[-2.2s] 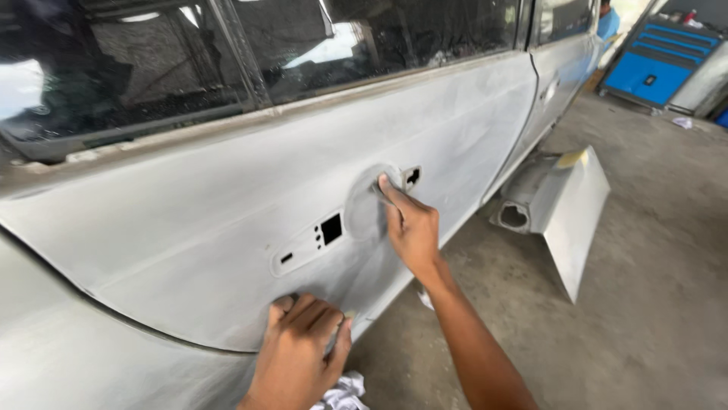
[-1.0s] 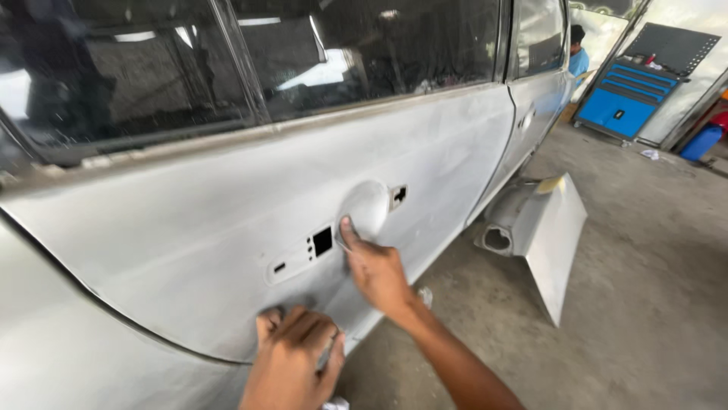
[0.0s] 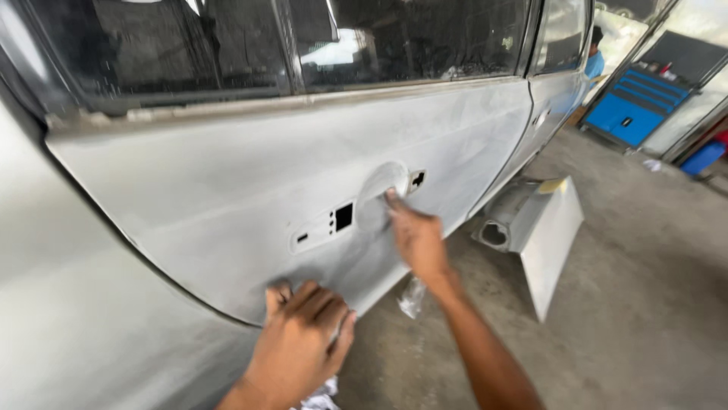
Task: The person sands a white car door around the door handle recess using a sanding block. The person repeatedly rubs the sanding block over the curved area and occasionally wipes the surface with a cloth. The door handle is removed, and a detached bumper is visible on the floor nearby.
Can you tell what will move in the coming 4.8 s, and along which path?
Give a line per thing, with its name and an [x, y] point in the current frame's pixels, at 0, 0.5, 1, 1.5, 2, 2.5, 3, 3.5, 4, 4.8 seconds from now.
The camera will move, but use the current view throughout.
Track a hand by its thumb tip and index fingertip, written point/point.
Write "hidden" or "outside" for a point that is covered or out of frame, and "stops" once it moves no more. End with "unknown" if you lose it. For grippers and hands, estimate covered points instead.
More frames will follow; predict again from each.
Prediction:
folded gray sandpaper: [389, 205] [370, 225] [370, 231] [375, 234] [379, 229] [395, 211] [378, 224] [366, 238] [366, 233] [383, 231]
left hand: [350, 318]/[338, 324] [350, 320]/[338, 325] [344, 320]/[332, 327] [345, 319]/[334, 327] [361, 321]/[347, 328] [356, 324]/[343, 331] [351, 329]/[337, 336] [356, 332]/[341, 341] [359, 340]/[348, 348] [391, 364]/[379, 363]
right hand: [387, 223]/[381, 202] [381, 229]/[378, 227] [381, 237]/[374, 215] [383, 238]/[377, 215] [378, 234]/[368, 213] [379, 232]/[372, 216] [384, 230]/[379, 220] [374, 237]/[370, 220] [375, 237]/[375, 216] [376, 239]/[377, 219]

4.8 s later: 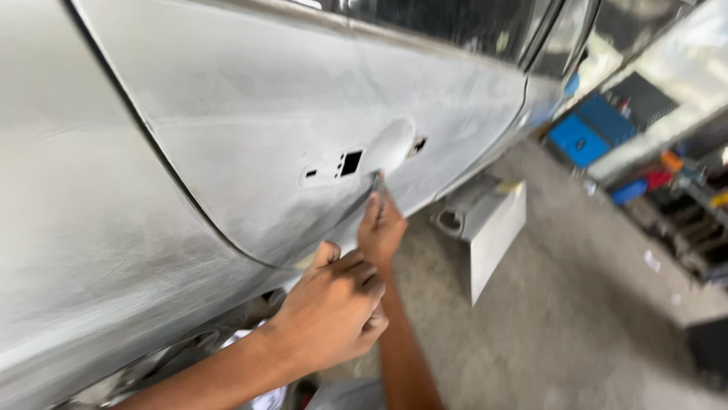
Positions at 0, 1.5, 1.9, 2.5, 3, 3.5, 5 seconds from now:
folded gray sandpaper: [377, 187] [390, 160] [415, 147] [351, 216] [355, 291] [357, 277] [365, 219]
left hand: [373, 308]/[363, 306] [341, 304]/[331, 306] [343, 315]/[334, 305] [345, 287]/[339, 273] [353, 300]/[342, 296] [355, 283]/[366, 258] [296, 285]/[307, 264]
right hand: [369, 193]/[373, 174] [397, 173]/[390, 145] [425, 168]/[400, 143] [371, 230]/[362, 214] [352, 311]/[341, 309] [361, 279]/[356, 269] [366, 231]/[361, 231]

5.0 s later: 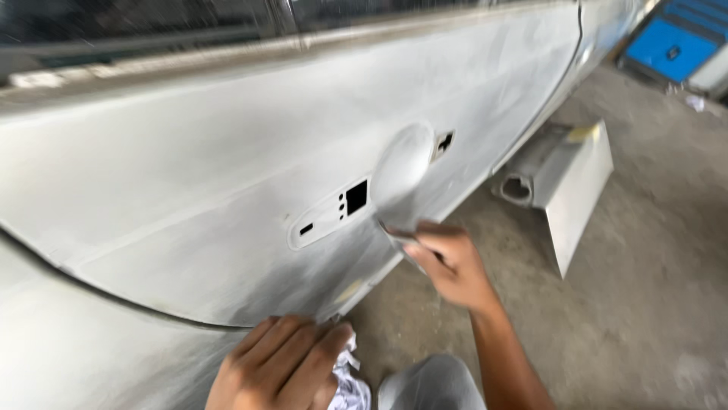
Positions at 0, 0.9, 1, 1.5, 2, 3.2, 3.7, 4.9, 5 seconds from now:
folded gray sandpaper: [398, 237] [404, 330] [404, 328] [443, 331] [451, 276] [354, 187] [347, 210] [361, 222] [353, 227]
left hand: [325, 346]/[333, 319] [429, 337]/[411, 342] [423, 331]/[405, 346] [456, 331]/[442, 324] [430, 287]/[414, 276] [374, 341]/[378, 313] [384, 362]/[393, 337] [381, 365]/[399, 334] [376, 365]/[395, 332]
right hand: [401, 251]/[396, 251] [418, 356]/[431, 321] [414, 365]/[441, 324] [440, 326]/[436, 313] [442, 273]/[441, 260] [332, 210]/[343, 196] [337, 223]/[344, 206] [336, 227]/[349, 218] [330, 234]/[346, 223]

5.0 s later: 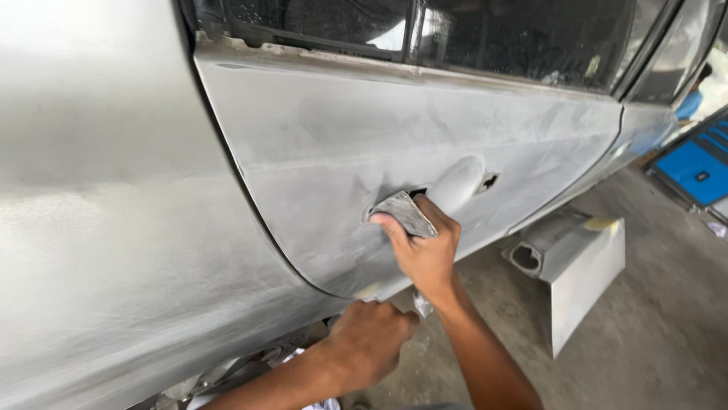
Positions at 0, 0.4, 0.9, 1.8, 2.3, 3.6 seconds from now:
folded gray sandpaper: [404, 213] [395, 214] [397, 211] [449, 356] [482, 369] [480, 313]
left hand: [381, 344]/[403, 323] [375, 337]/[395, 317] [375, 319]/[394, 304] [427, 382]/[428, 338] [482, 369]/[469, 353] [475, 310]/[465, 318]
right hand: [385, 213]/[399, 209] [374, 212]/[392, 212] [385, 208]/[403, 204] [449, 353]/[437, 346] outside/[547, 398] [499, 316]/[481, 302]

